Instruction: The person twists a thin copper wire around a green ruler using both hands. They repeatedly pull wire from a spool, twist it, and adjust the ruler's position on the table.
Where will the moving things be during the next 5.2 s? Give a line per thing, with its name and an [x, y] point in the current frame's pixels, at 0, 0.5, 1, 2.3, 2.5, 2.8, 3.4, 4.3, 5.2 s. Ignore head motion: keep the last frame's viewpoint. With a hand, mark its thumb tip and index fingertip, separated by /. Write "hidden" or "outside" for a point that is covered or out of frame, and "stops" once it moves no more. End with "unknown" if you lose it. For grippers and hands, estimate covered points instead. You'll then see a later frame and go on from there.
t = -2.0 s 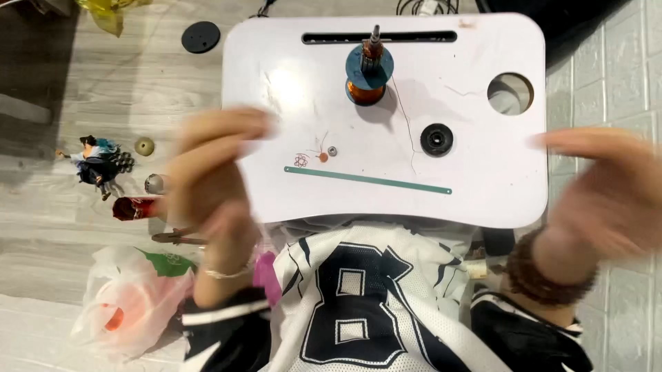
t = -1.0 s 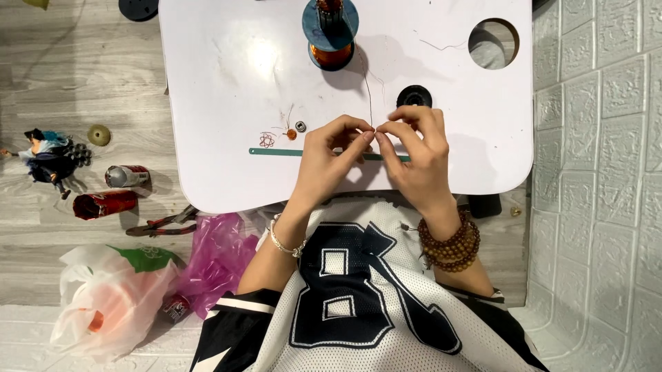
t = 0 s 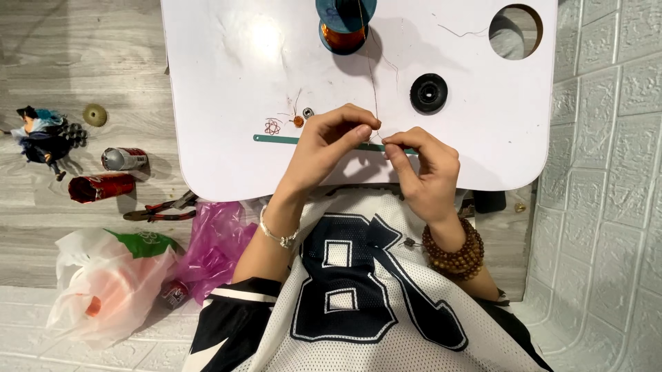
thin copper wire: [373, 91] [358, 77] [363, 60] [362, 87] [369, 89] [370, 91] [372, 93] [352, 88] [360, 84]
left hand: [370, 129]/[379, 125] [359, 59]/[376, 67] [359, 68]/[374, 85] [364, 147]/[379, 138] [372, 149]/[378, 149] [375, 153]/[377, 151] [374, 150]/[374, 142] [369, 140]/[348, 128] [355, 131]/[355, 129]
right hand: [388, 143]/[383, 141] [369, 160]/[360, 152] [351, 26]/[350, 50] [391, 89]/[385, 80] [380, 148]/[378, 137] [371, 153]/[371, 147] [376, 145]/[374, 140] [378, 125]/[373, 111] [365, 135]/[365, 133]

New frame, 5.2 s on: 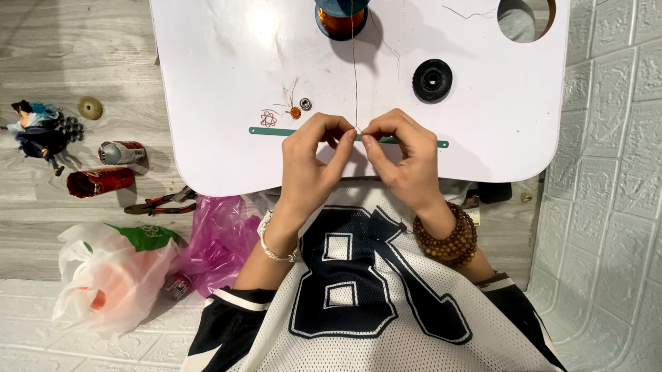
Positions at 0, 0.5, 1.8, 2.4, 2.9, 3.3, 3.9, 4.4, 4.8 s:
thin copper wire: [356, 83] [367, 82] [356, 82] [357, 83] [359, 79] [352, 79] [353, 75] [363, 70] [358, 76]
left hand: [352, 131]/[352, 129] [358, 133]/[364, 127] [366, 139]/[353, 125] [365, 137]/[362, 124] [354, 128]/[358, 123] [349, 125]/[353, 125] [348, 124]/[350, 122] [317, 146]/[323, 141] [351, 124]/[356, 126]
right hand: [363, 134]/[363, 133] [363, 138]/[360, 134] [358, 126]/[357, 122] [366, 125]/[363, 128] [359, 123]/[360, 129] [350, 119]/[354, 129] [349, 124]/[355, 125] [363, 117]/[370, 118] [360, 121]/[357, 119]

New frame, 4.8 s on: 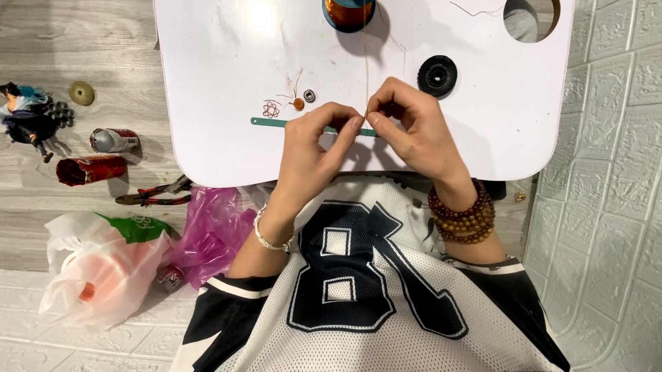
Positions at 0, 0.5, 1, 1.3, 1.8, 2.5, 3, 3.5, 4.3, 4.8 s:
thin copper wire: [367, 70] [363, 66] [371, 67] [360, 63] [348, 72] [345, 69] [361, 73] [365, 64] [343, 93] [343, 93]
left hand: [358, 118]/[363, 121] [357, 108]/[361, 115] [364, 112]/[368, 118] [363, 115]/[367, 117] [359, 120]/[358, 117] [347, 117]/[351, 126] [356, 128]/[357, 130] [341, 139]/[344, 143] [312, 145]/[322, 145] unknown
right hand: [367, 116]/[364, 114] [362, 119]/[362, 117] [367, 119]/[370, 118] [362, 123]/[362, 118] [361, 124]/[356, 125] [366, 126]/[364, 126] [385, 132]/[380, 135] [388, 134]/[385, 136] [416, 142]/[405, 138] [513, 267]/[578, 259]

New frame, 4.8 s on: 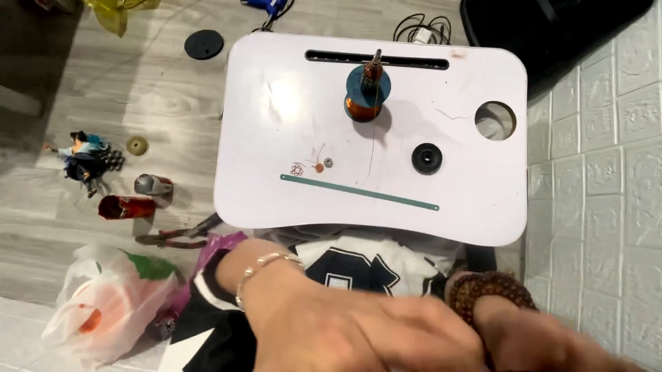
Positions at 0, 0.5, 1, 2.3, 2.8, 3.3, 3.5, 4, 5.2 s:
thin copper wire: [372, 147] [372, 147] [372, 147] [372, 147] [372, 147] [372, 147] [372, 147] [378, 144] [386, 143]

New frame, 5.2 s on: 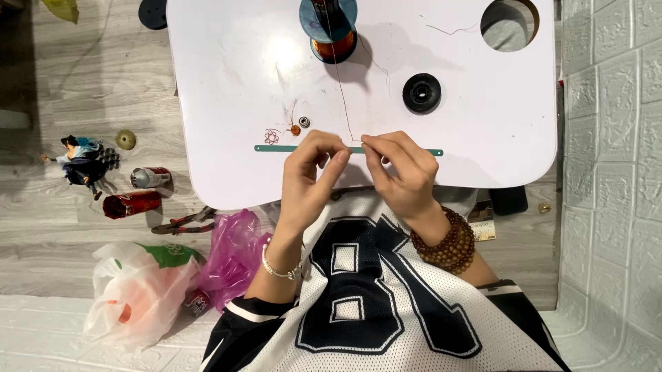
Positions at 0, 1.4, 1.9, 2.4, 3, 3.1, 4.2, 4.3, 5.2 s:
thin copper wire: [342, 93] [339, 100] [337, 99] [327, 93] [331, 108] [332, 108] [331, 109] [330, 109] [334, 96]
left hand: [347, 152]/[350, 152] [350, 154]/[350, 146] [341, 157]/[346, 145] [343, 166]/[352, 139] [345, 167]/[360, 135] [341, 162]/[361, 136] [342, 146]/[360, 144] [346, 144]/[364, 146] [340, 128]/[366, 124]
right hand: [365, 140]/[359, 138] [353, 145]/[348, 151] [361, 152]/[356, 157] [361, 155]/[356, 160] [358, 158]/[354, 167] [359, 157]/[354, 168] [358, 155]/[353, 170] [357, 154]/[355, 170] [363, 145]/[365, 161]

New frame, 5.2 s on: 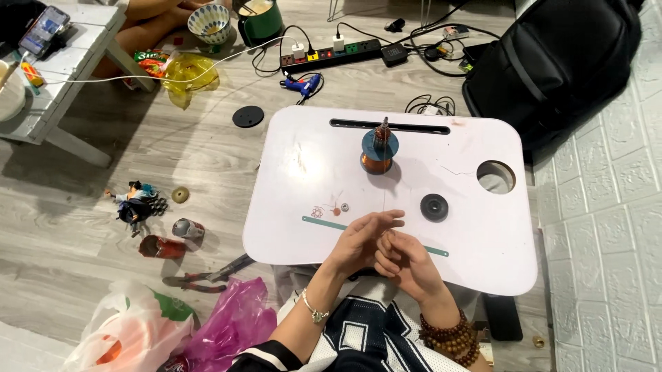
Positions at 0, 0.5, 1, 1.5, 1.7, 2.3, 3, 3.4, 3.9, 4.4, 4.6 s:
thin copper wire: [385, 191] [384, 189] [386, 193] [377, 190] [380, 192] [376, 195] [362, 186] [345, 180] [352, 185] [366, 197] [368, 197]
thin green ruler: [373, 236] [373, 236] [359, 227] [349, 219] stops
left hand: [374, 219]/[392, 222] [382, 213]/[389, 227] [385, 224]/[384, 230] [381, 225]/[377, 224] [383, 225]/[380, 227] [375, 223]/[371, 227] [349, 222]/[344, 221] [326, 217]/[326, 216] [327, 218]/[330, 220] [355, 236]/[358, 232] [355, 234]/[358, 232]
right hand: [389, 234]/[389, 247] [386, 235]/[387, 247] [379, 239]/[379, 250] [390, 232]/[381, 227] [385, 231]/[378, 228] [379, 233]/[371, 234] [385, 168]/[402, 134] [372, 141]/[365, 132] [379, 174]/[380, 162] [359, 236]/[353, 232] [365, 233]/[358, 235]

